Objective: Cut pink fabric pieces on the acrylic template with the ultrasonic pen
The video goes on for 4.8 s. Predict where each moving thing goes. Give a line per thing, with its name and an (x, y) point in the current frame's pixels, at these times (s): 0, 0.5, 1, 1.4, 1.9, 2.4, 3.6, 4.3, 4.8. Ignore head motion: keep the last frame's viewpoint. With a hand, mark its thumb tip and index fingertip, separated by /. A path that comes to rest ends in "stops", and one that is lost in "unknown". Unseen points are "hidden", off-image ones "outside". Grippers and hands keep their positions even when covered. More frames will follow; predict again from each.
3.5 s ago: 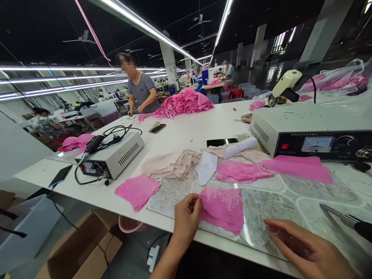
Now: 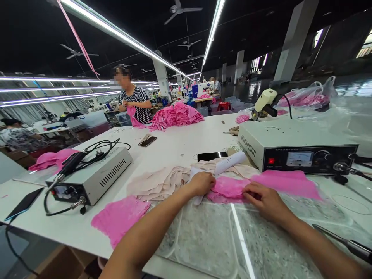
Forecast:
pink lace fabric piece: (230, 188) (230, 188) (227, 189) (220, 212) (191, 233) (184, 235) (275, 244) (316, 274) (309, 265)
left hand: (217, 189)/(217, 183) (218, 190)/(217, 184) (220, 184)/(219, 177) (189, 217)/(190, 221) (168, 237)/(172, 237) (162, 235)/(162, 234) (282, 275)/(265, 236) outside/(290, 251) outside/(289, 265)
right hand: (241, 192)/(245, 196) (246, 201)/(244, 203) (232, 191)/(238, 190) (249, 213)/(245, 213) (244, 232)/(239, 227) (197, 228)/(193, 231) (296, 222)/(289, 231) (359, 276)/outside unknown

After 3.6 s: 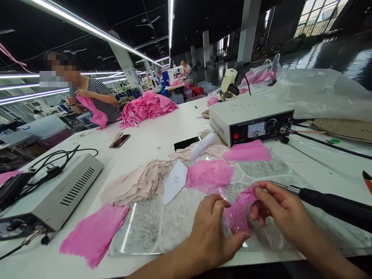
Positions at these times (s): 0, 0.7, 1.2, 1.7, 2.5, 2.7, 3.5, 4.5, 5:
pink lace fabric piece: (241, 209) (272, 220) (266, 216) (263, 217) (258, 220) stops
pink lace fabric piece: (209, 174) (209, 174) (209, 174) (211, 175) (195, 215) (197, 221) (190, 226) stops
left hand: (247, 233)/(233, 206) (255, 235)/(253, 210) (254, 242)/(253, 221) (200, 188)/(201, 188) (177, 230)/(177, 233) (181, 238)/(182, 234) (216, 169)/(216, 166) (239, 148)/(235, 147) (238, 148)/(233, 148)
right hand: (252, 187)/(251, 195) (295, 213)/(295, 224) unknown

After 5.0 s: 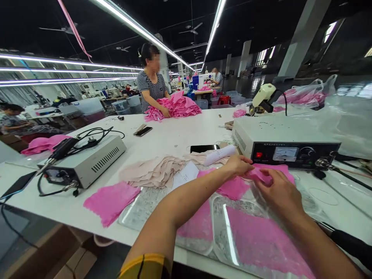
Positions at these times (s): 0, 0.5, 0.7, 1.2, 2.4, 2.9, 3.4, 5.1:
plain pink fabric piece: (264, 174) (200, 205) (184, 219) (181, 224) (183, 223) (183, 222) (192, 202) (192, 202)
plain pink fabric piece: hidden (268, 177) (268, 177) (268, 177) (268, 177) (268, 177) (269, 171) (263, 221)
left hand: (258, 166)/(253, 165) (182, 198)/(189, 197) (164, 217)/(173, 216) (195, 207)/(213, 210) (202, 205)/(202, 211) (204, 206)/(207, 211) (206, 201)/(212, 206) (250, 220)/(253, 208)

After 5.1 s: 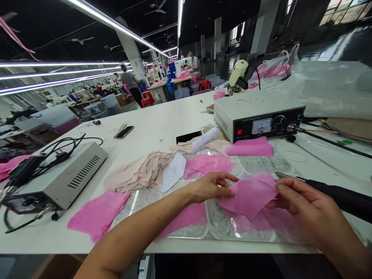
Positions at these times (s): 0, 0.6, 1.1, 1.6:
plain pink fabric piece: (249, 195) (261, 203) (260, 201) (267, 204)
left hand: (237, 196)/(240, 184) (239, 208)/(240, 209) (238, 204)/(240, 207) (237, 215)/(247, 216)
right hand: (276, 188)/(276, 193) (285, 213)/(272, 206) (289, 215)/(284, 220) (294, 219)/(294, 218)

